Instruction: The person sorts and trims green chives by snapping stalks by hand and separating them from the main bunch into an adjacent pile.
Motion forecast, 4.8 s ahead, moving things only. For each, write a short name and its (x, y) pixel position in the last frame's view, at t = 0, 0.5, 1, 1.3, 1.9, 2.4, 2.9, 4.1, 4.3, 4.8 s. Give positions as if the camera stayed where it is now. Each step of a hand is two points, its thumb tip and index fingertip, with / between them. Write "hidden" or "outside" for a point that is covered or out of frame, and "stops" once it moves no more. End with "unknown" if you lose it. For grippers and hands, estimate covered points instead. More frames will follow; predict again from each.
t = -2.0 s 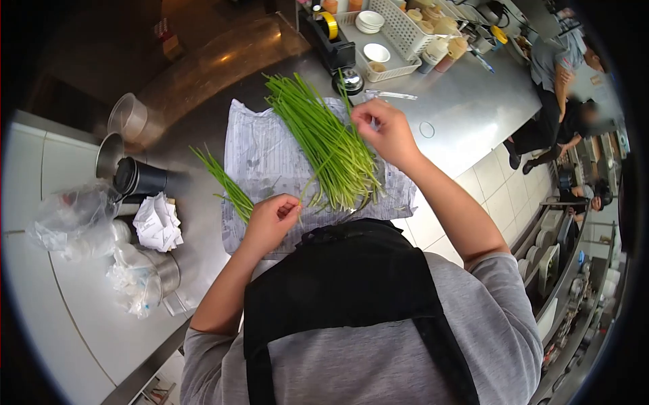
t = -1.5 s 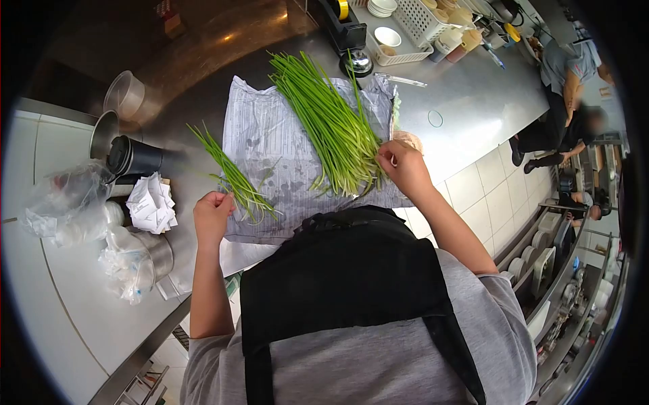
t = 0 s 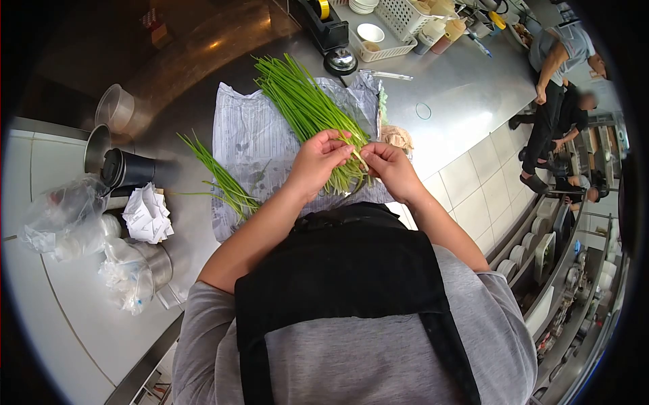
green chive stalk: (322, 119) (312, 116) (289, 97) (280, 119) (285, 118) (282, 116) (282, 118) (268, 101) (239, 135) (212, 169)
left hand: (350, 148)/(350, 139) (340, 140)/(345, 138) (331, 135)/(337, 131) (335, 143)/(342, 137) (332, 138)/(336, 130) (330, 136)/(333, 125) (332, 137)/(335, 126) (312, 152)/(311, 131) (260, 177)/(250, 155) (233, 193)/(212, 182)
right hand: (363, 153)/(358, 159) (363, 156)/(362, 158) (368, 148)/(361, 148) (353, 150)/(349, 153) (356, 149)/(352, 152) (361, 150)/(358, 151) (357, 148)/(354, 151) (376, 153)/(377, 148) (363, 151)/(363, 147) (356, 138)/(363, 137)

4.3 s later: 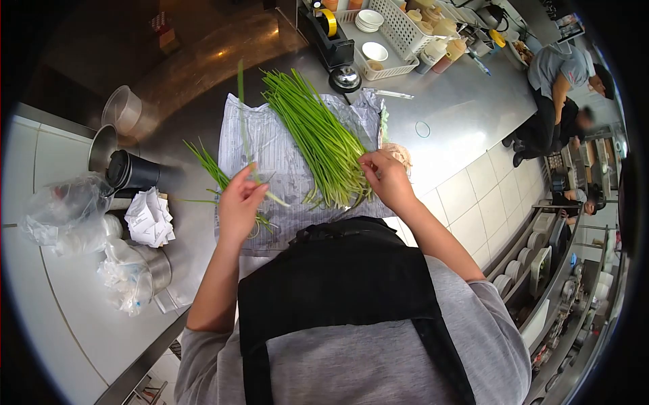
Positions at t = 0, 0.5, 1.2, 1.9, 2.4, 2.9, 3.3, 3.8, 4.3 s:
green chive stalk: (246, 147) (219, 178) hidden hidden hidden hidden hidden hidden hidden
green chive stalk: hidden hidden (335, 149) (332, 131) (222, 181) hidden hidden hidden hidden
green chive stalk: hidden hidden hidden hidden hidden (339, 131) (324, 121) (328, 133) (374, 126)
left hand: (265, 188)/(256, 167) (238, 202)/(218, 190) (330, 136)/(335, 134) (327, 158)/(336, 160) (238, 196)/(229, 189) (319, 180)/(317, 171) (340, 159)/(341, 161) (337, 162)/(339, 163) (325, 182)/(329, 182)
right hand: (365, 167)/(365, 164) (358, 155)/(364, 153) (353, 182)/(349, 185) (375, 108)/(370, 94) (357, 168)/(360, 164) (356, 167)/(362, 164) (354, 177)/(354, 174) (356, 163)/(354, 164) (388, 148)/(386, 147)

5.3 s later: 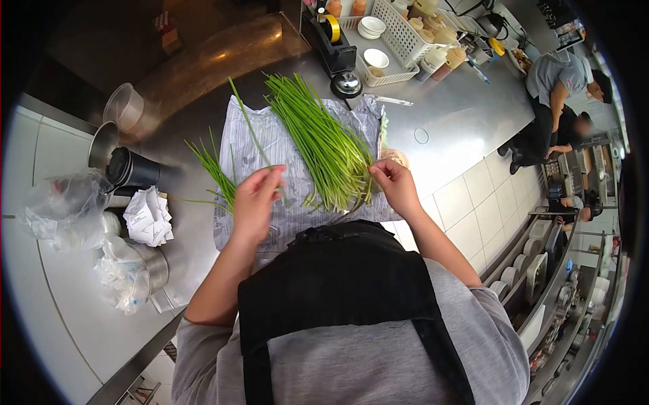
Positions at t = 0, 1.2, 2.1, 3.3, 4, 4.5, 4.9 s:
green chive stalk: hidden (341, 140) (351, 136) (277, 156) (224, 177) hidden hidden
green chive stalk: hidden hidden hidden hidden hidden (340, 125) (326, 138)
left hand: (275, 171)/(284, 169) (347, 149)/(360, 149) (344, 200)/(350, 208) (273, 155)/(287, 145) (245, 183)/(248, 176) (244, 201)/(228, 191) (336, 159)/(335, 149)
right hand: (373, 169)/(371, 171) (356, 182)/(358, 181) (384, 122)/(377, 89) (323, 200)/(318, 196) (337, 176)/(337, 172) (357, 140)/(359, 136) (347, 156)/(347, 155)

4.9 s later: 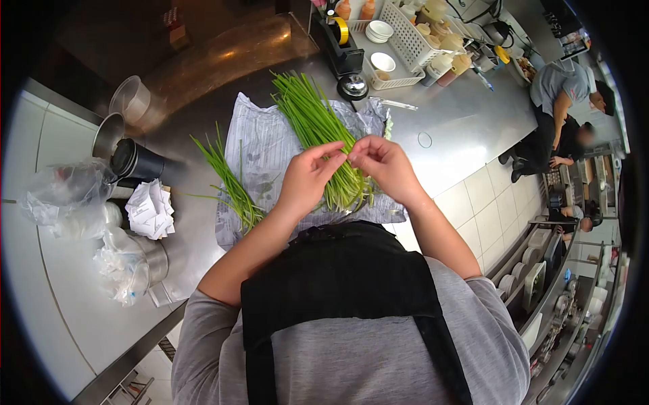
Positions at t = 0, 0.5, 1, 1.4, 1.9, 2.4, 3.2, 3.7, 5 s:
green chive stalk: (333, 137) (305, 126) (304, 132) (315, 140) (290, 129) (287, 129) (242, 175) stops
green chive stalk: hidden hidden hidden hidden hidden hidden (338, 127) (345, 138) (365, 134)
left hand: (341, 158)/(340, 149) (308, 129)/(313, 126) (295, 130)/(303, 124) (314, 140)/(317, 133) (326, 158)/(324, 147) (322, 169)/(319, 152) (264, 203)/(256, 184) (351, 156)/(355, 159) (353, 132)/(367, 137)
right hand: (353, 156)/(352, 155) (352, 185)/(346, 174) (349, 178)/(336, 178) (346, 184)/(345, 183) (365, 168)/(361, 170) (387, 172)/(391, 166) (348, 152)/(351, 149) (361, 160)/(358, 162) (356, 193)/(356, 193)

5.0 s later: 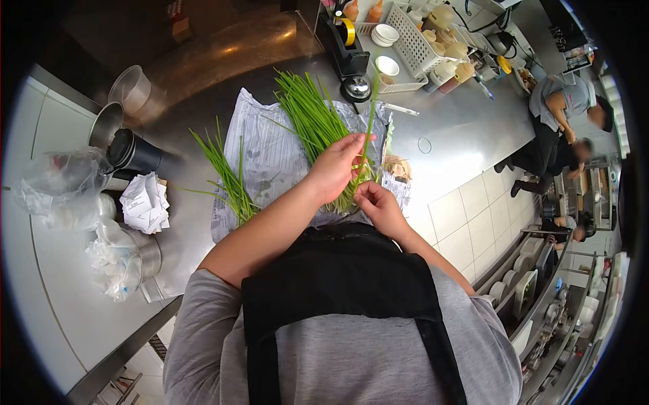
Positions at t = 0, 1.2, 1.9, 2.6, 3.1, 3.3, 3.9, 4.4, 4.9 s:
green chive stalk: (368, 137) (228, 167) hidden hidden hidden hidden hidden hidden hidden
green chive stalk: hidden hidden (339, 101) (369, 117) (375, 110) (372, 111) (273, 145) (228, 162) hidden
green chive stalk: hidden hidden hidden hidden hidden hidden hidden (326, 142) (335, 119)
left hand: (357, 134)/(370, 140) (246, 187)/(230, 171) (296, 181)/(293, 161) (363, 189)/(361, 185) (345, 177)/(347, 174) (358, 173)/(357, 170) (284, 186)/(280, 176) (261, 195)/(245, 174) (352, 178)/(350, 174)
right hand: (356, 196)/(356, 195) (355, 173)/(356, 166) (359, 144)/(357, 144) (374, 138)/(373, 139) (382, 143)/(381, 142) (377, 149)/(375, 148) (361, 163)/(362, 160) (333, 164)/(341, 162) (352, 155)/(356, 158)

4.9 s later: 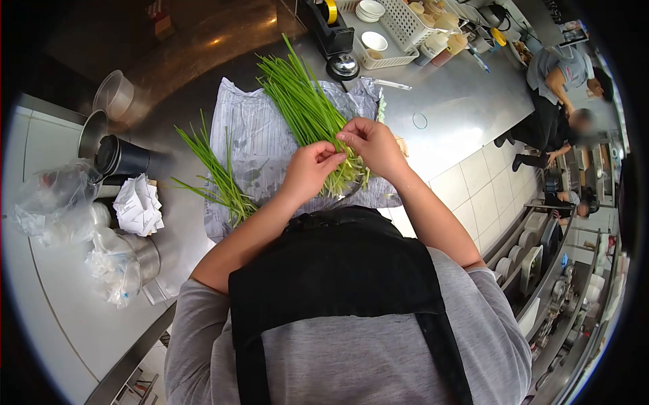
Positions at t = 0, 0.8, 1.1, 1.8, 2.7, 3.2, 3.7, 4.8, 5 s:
green chive stalk: (319, 99) (331, 119) (352, 127) (356, 137) (220, 172) hidden hidden hidden hidden
green chive stalk: hidden hidden hidden hidden hidden (336, 105) (371, 101) (281, 113) (283, 116)
left hand: (343, 159)/(340, 156) (321, 112)/(325, 104) (347, 127)/(349, 121) (371, 167)/(377, 159) (236, 186)/(232, 190) (307, 182)/(301, 175) (366, 143)/(363, 142) (331, 155)/(332, 154) (331, 157)/(333, 155)
right hand: (340, 136)/(345, 138) (346, 141)/(352, 143) (368, 152)/(372, 155) (399, 163)/(405, 164) (309, 150)/(320, 140) (344, 130)/(347, 132) (378, 127)/(374, 129) (358, 150)/(363, 141) (344, 168)/(345, 163)

